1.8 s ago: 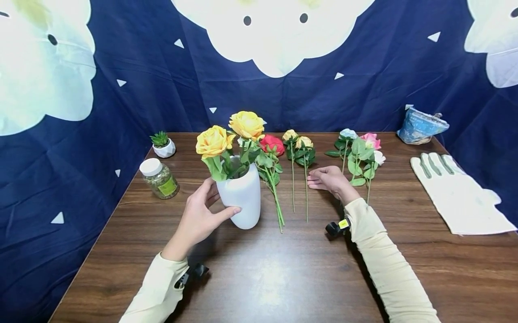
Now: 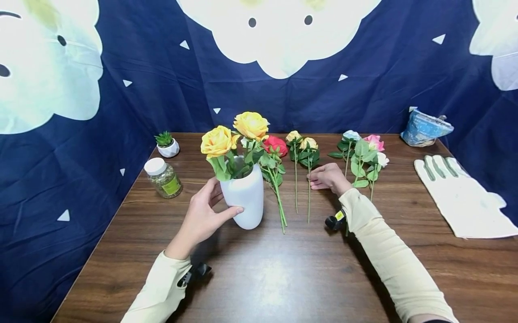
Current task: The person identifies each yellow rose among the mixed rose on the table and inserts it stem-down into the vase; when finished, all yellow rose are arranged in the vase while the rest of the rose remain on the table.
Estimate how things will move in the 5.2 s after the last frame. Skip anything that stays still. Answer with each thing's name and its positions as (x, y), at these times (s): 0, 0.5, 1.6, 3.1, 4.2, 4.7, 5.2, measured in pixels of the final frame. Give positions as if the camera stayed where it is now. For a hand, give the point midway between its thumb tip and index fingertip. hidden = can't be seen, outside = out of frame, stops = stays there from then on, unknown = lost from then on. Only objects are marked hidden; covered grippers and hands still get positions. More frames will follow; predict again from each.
yellow rose: (309, 168) (314, 165) (330, 146) (351, 125) (361, 130) (361, 133) (354, 134)
right hand: (302, 177) (308, 174) (319, 153) (332, 135) (326, 138) (322, 140) (313, 144)

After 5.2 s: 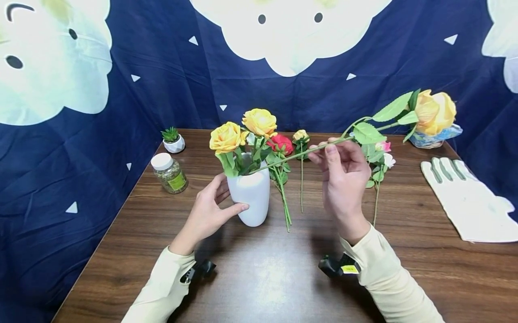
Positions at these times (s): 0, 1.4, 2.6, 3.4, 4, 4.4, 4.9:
yellow rose: (364, 134) (310, 124) (276, 135) (273, 149) stops
right hand: (322, 142) (273, 150) (250, 163) (326, 142) (318, 148) (314, 154) (303, 165)

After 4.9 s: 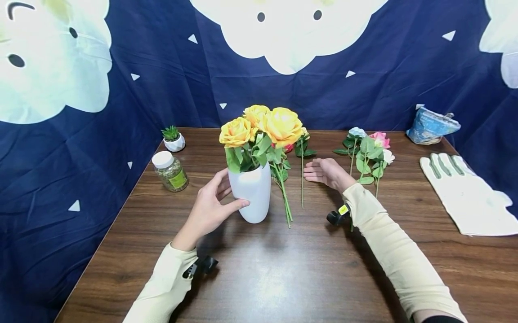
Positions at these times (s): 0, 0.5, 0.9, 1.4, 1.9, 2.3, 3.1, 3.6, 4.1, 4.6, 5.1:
yellow rose: (303, 158) (303, 158) (303, 158) (303, 158) (307, 155) (316, 151) (331, 148) (338, 147) (350, 142) (362, 136) (370, 130)
right hand: (304, 163) (301, 165) (298, 167) (296, 167) (299, 164) (304, 159) (313, 155) (319, 153) (327, 147) (339, 140) (350, 134)

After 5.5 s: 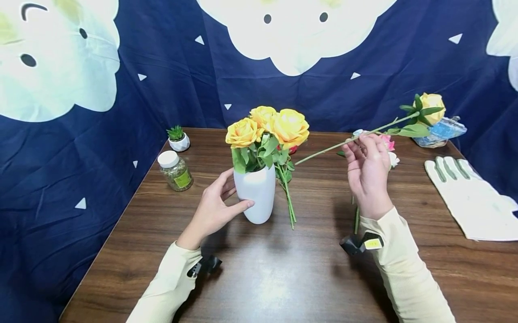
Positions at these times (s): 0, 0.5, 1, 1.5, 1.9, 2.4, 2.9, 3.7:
yellow rose: (379, 130) (382, 129) (387, 132) (393, 142) (389, 155) (357, 170) (329, 148) (273, 146)
right hand: (357, 135) (354, 138) (349, 143) (337, 150) (326, 157) (292, 168) (275, 159) (255, 161)

